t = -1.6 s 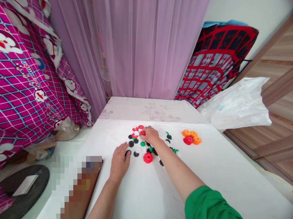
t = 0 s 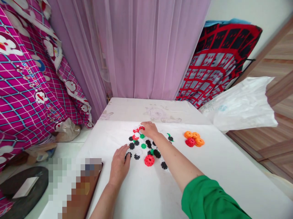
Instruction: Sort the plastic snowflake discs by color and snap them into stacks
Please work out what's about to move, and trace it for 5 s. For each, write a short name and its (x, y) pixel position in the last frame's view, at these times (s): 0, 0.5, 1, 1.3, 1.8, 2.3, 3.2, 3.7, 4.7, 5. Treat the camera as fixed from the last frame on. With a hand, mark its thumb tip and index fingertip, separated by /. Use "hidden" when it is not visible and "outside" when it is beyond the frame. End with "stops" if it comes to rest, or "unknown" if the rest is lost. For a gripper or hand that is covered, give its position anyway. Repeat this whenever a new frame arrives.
red snowflake disc: (142, 128) (146, 132) (152, 159) (150, 159) hidden hidden hidden hidden hidden hidden
red snowflake disc: (136, 137) (136, 137) (136, 137) (136, 137) (135, 137) (137, 137) (144, 139) (151, 157) hidden hidden
red snowflake disc: (136, 131) (136, 131) (136, 131) (136, 131) (136, 131) (136, 131) (136, 131) (136, 131) (134, 130) (142, 131)
right hand: (141, 129)/(141, 125) (145, 135)/(146, 126) (152, 162)/(148, 149) (152, 160)/(148, 149) (136, 137)/(134, 138) (137, 141)/(137, 136) (145, 142)/(143, 136) (151, 160)/(149, 153) (133, 133)/(136, 128) (141, 134)/(143, 131)

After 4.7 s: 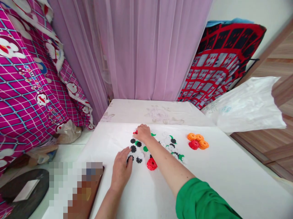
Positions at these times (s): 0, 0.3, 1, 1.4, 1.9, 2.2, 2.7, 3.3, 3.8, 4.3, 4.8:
stack of red snowflake discs: (152, 164) (152, 164) (152, 164) (152, 164) (152, 164) (152, 163) (185, 158) (206, 153) (203, 151) stops
red snowflake disc: (136, 132) (144, 133) (154, 160) hidden hidden hidden hidden hidden hidden hidden hidden
right hand: (135, 135)/(138, 130) (143, 136)/(145, 133) (154, 165)/(153, 161) (157, 173)/(156, 151) (150, 166)/(155, 147) (151, 166)/(155, 147) (182, 159)/(187, 145) (201, 154)/(210, 142) (198, 152)/(208, 140) (199, 151)/(209, 140) (208, 160)/(208, 154)

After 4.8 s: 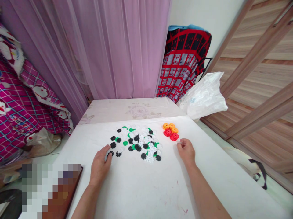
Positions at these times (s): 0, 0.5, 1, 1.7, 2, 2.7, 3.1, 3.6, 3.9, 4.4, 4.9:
pile of black, white and green discs: (136, 142) (136, 142) (136, 143) (134, 147) (134, 150) (131, 148) (132, 149) (131, 148) (131, 148) (130, 146) (130, 145)
left hand: (110, 154)/(111, 146) (110, 153)/(111, 146) (121, 142)/(114, 136) (129, 128)/(127, 124) (133, 135)/(133, 130) (138, 158)/(132, 145) (121, 158)/(109, 149) (129, 160)/(120, 146) (125, 158)/(122, 148) (134, 167)/(134, 153) (119, 160)/(118, 150)
right hand: (179, 144)/(179, 139) (178, 145)/(175, 143) (148, 143)/(153, 135) (142, 129)/(142, 125) (137, 132)/(134, 130) (144, 147)/(141, 140) (144, 156)/(149, 145) (137, 146)/(140, 136) (149, 142)/(145, 138) (146, 152)/(142, 145) (135, 169)/(130, 164)

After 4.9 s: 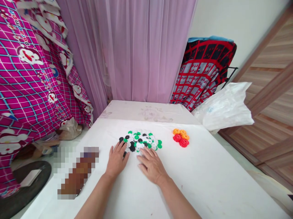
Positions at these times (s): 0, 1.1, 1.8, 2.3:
left hand: (128, 153)/(128, 144) (129, 146)/(130, 141) stops
right hand: (141, 164)/(137, 158) (152, 148)/(149, 147) (139, 154)/(138, 152) (147, 157)/(146, 159)

